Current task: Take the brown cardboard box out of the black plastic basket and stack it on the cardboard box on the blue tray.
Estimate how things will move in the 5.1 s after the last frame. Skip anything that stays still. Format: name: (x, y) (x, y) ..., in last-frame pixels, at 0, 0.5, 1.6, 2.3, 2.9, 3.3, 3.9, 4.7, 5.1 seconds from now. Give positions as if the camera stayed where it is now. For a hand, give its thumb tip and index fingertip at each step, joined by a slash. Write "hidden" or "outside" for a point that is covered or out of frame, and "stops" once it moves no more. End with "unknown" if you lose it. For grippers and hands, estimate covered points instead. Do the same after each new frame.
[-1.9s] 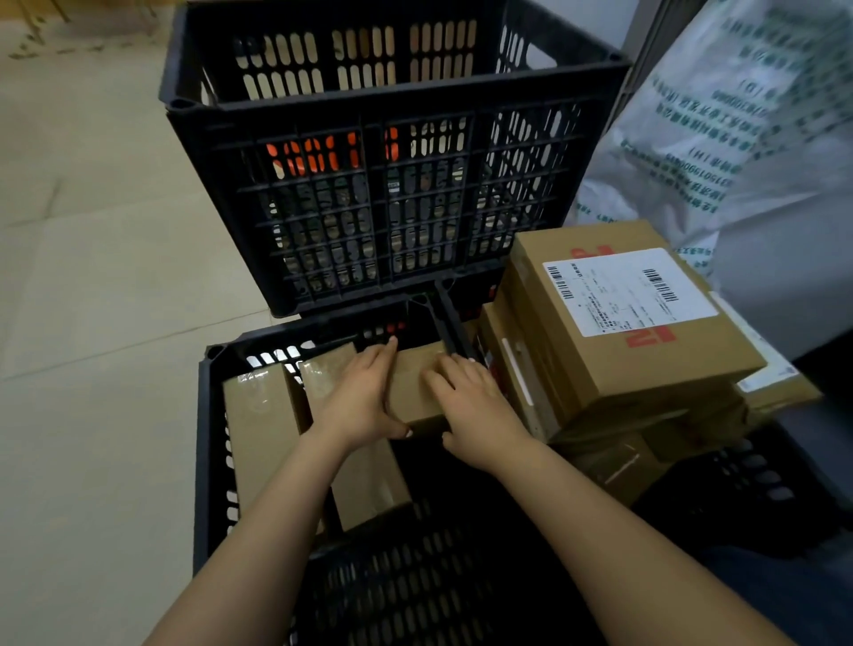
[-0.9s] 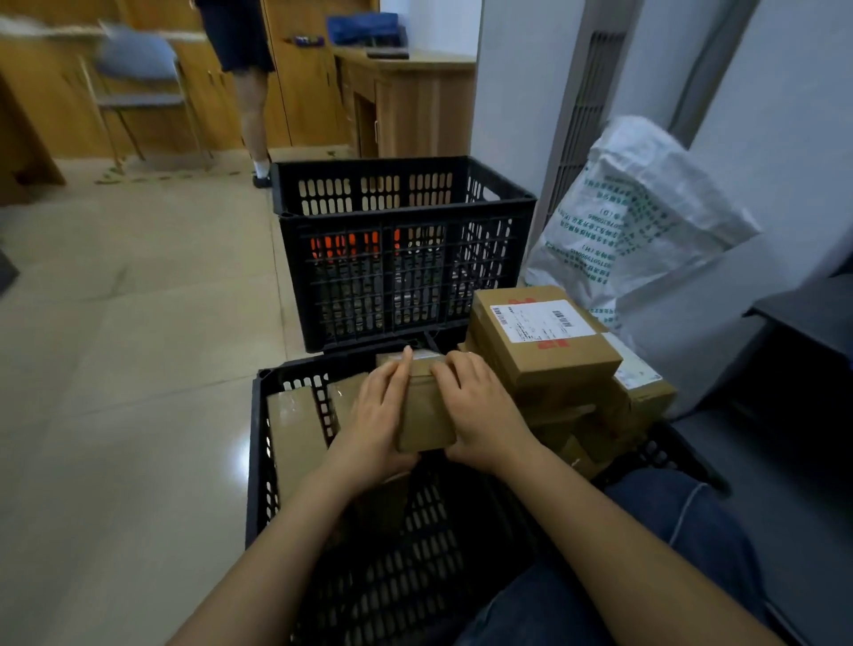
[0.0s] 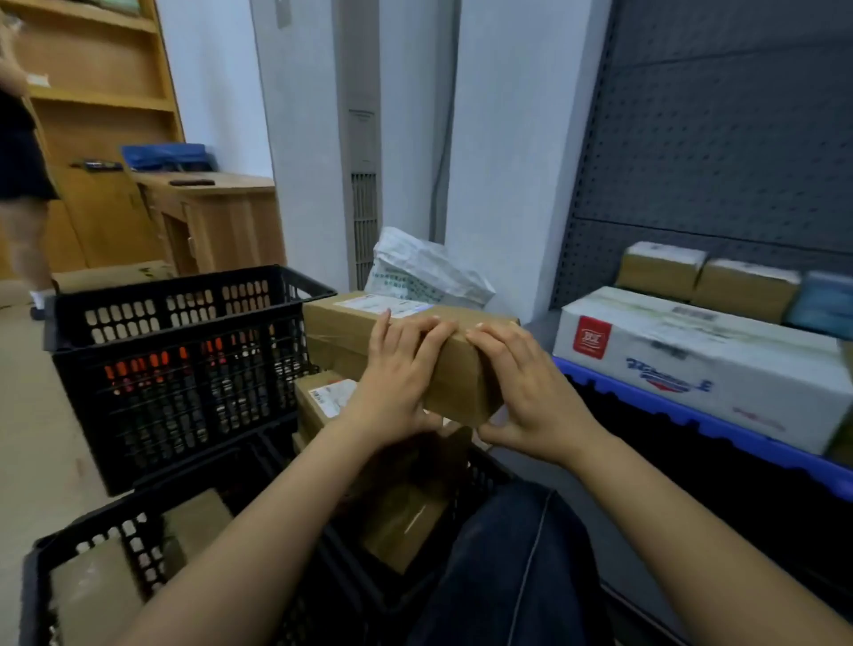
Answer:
long narrow brown cardboard box: (400, 349) (682, 334) outside outside outside outside outside outside outside
left hand: (447, 418)/(448, 323) (659, 398)/(694, 299) outside outside outside outside outside outside outside
right hand: (472, 422)/(468, 331) (761, 447)/(786, 324) outside outside outside outside outside outside outside

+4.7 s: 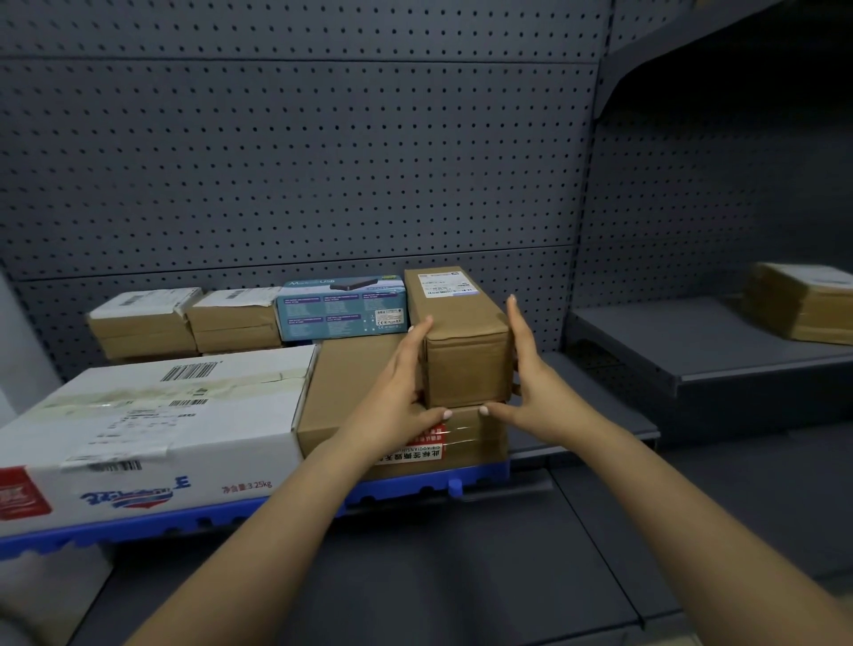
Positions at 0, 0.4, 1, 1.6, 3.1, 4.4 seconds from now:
left hand: (454, 408)/(431, 309) (451, 407)/(429, 312) (453, 414)/(418, 307) (454, 425)/(423, 318) (246, 562)/(223, 459) unknown
right hand: (475, 404)/(515, 293) (478, 404)/(516, 297) (481, 413)/(522, 299) (484, 434)/(516, 316) (326, 518)/(283, 446) unknown

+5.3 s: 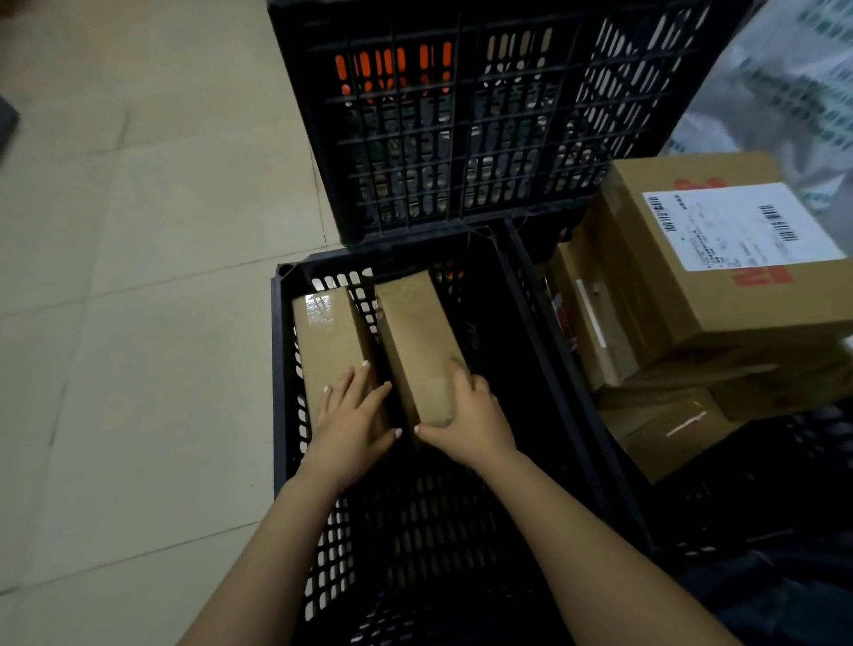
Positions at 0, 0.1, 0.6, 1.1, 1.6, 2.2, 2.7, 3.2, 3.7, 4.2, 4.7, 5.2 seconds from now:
flat brown cardboard box with white label: (421, 352) (417, 354) (397, 328) (408, 284) hidden hidden hidden hidden hidden hidden hidden hidden
left hand: (400, 424)/(388, 375) (399, 421)/(388, 371) (386, 409)/(397, 309) (323, 419)/(390, 240) unknown
right hand: (416, 427)/(450, 353) (423, 431)/(454, 353) (443, 437)/(451, 329) (564, 519)/(515, 352) unknown

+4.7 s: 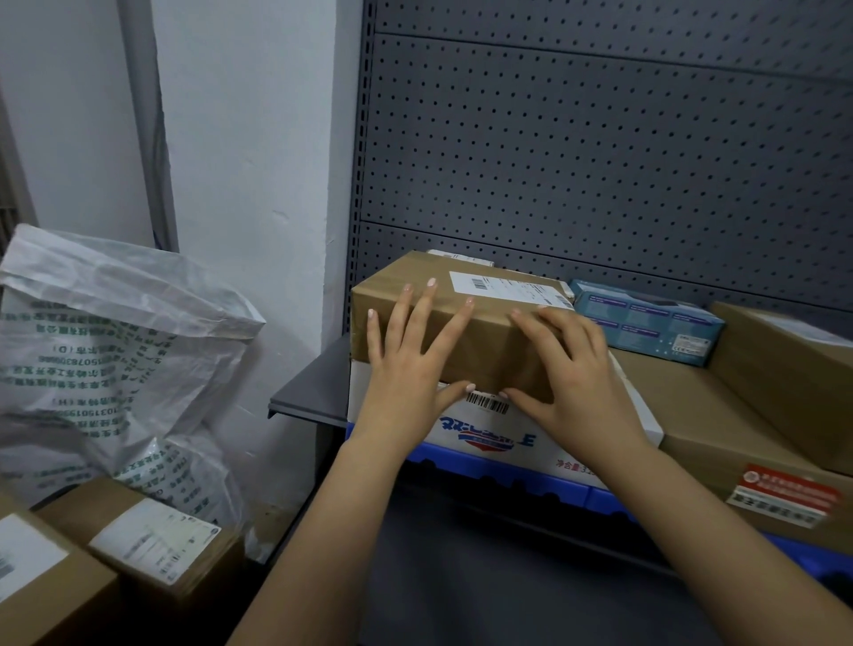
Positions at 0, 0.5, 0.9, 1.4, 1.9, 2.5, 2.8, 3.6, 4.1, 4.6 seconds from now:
left hand: (470, 382)/(463, 296) (463, 416)/(465, 323) (355, 519)/(338, 400) outside unknown
right hand: (505, 393)/(517, 312) (530, 413)/(546, 329) (423, 487)/(437, 388) outside unknown

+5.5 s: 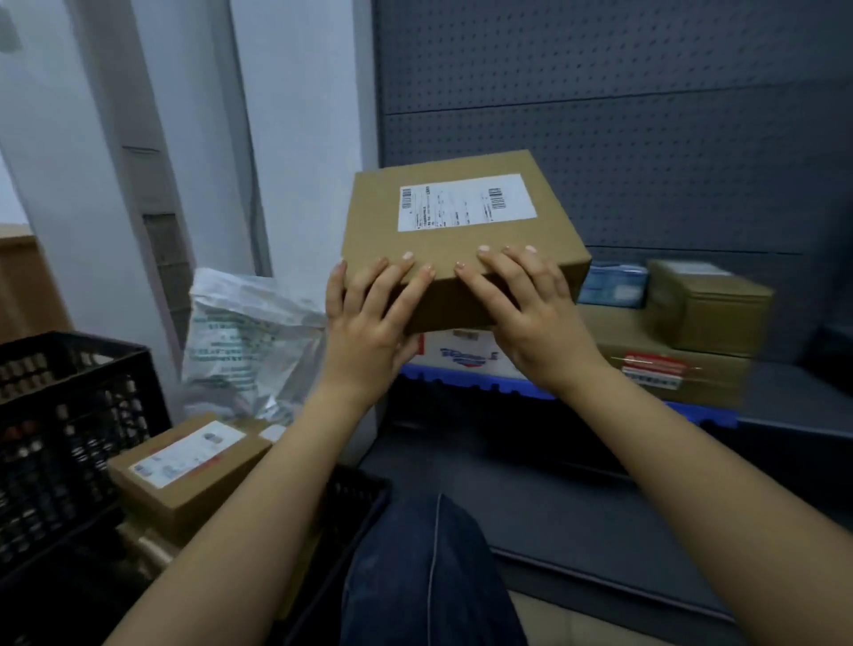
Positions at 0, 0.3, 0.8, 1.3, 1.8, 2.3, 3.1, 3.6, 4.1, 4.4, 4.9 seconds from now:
flat brown cardboard box with torn sticker: (460, 237) (582, 229) (607, 255) (603, 268) (595, 289) stops
left hand: (412, 320)/(419, 262) (514, 312)/(537, 247) (547, 326)/(571, 271) (544, 333)/(571, 274) (542, 349)/(567, 289) (554, 342)/(566, 286) (523, 311)/(497, 276) (530, 309)/(503, 282) (527, 310)/(501, 282) (527, 309)/(501, 283) (529, 318)/(503, 270)
right hand: (501, 308)/(471, 255) (610, 305)/(590, 245) (633, 332)/(612, 270) (626, 341)/(607, 276) (617, 357)/(601, 293) (602, 351)/(599, 287) stops

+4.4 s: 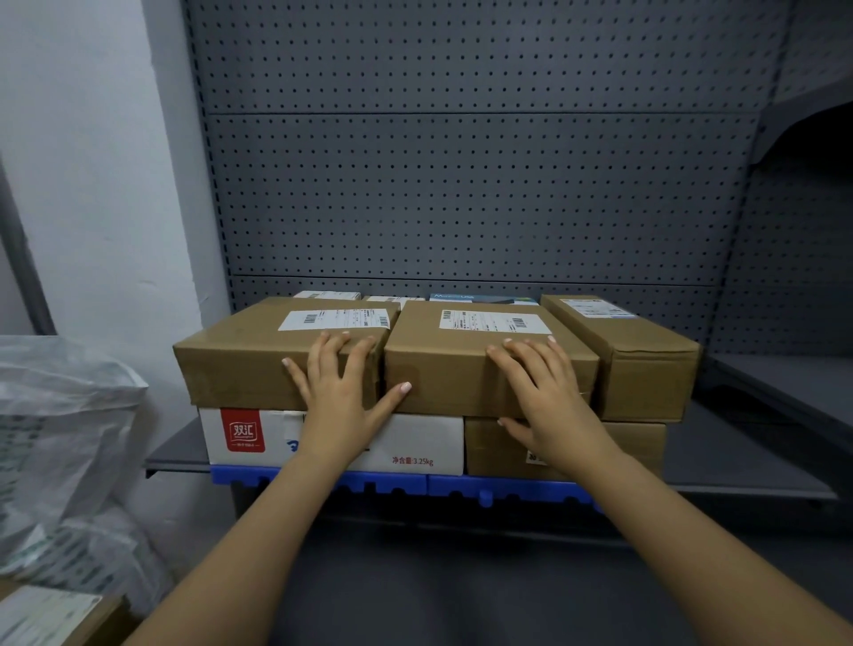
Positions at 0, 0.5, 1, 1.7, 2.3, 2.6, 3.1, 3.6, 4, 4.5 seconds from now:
flat brown cardboard box with torn sticker: (486, 356) (488, 354) (502, 300) (546, 248) (487, 276) (490, 293) (495, 324) (482, 353) (476, 360) (469, 357)
left hand: (406, 382)/(371, 341) (409, 396)/(370, 326) (439, 381)/(374, 276) (468, 348)/(483, 224) (448, 361)/(490, 248) (424, 367)/(449, 256) (454, 403)/(478, 305) (455, 433)/(475, 339) (427, 369)/(390, 314) (411, 374)/(366, 335)
right hand: (503, 423)/(494, 346) (507, 422)/(497, 346) (521, 385)/(521, 303) (530, 372)/(543, 244) (531, 421)/(552, 284) (551, 423)/(575, 293) (559, 424)/(554, 309) (551, 434)/(542, 339) (512, 427)/(528, 340) (500, 419)/(525, 337)

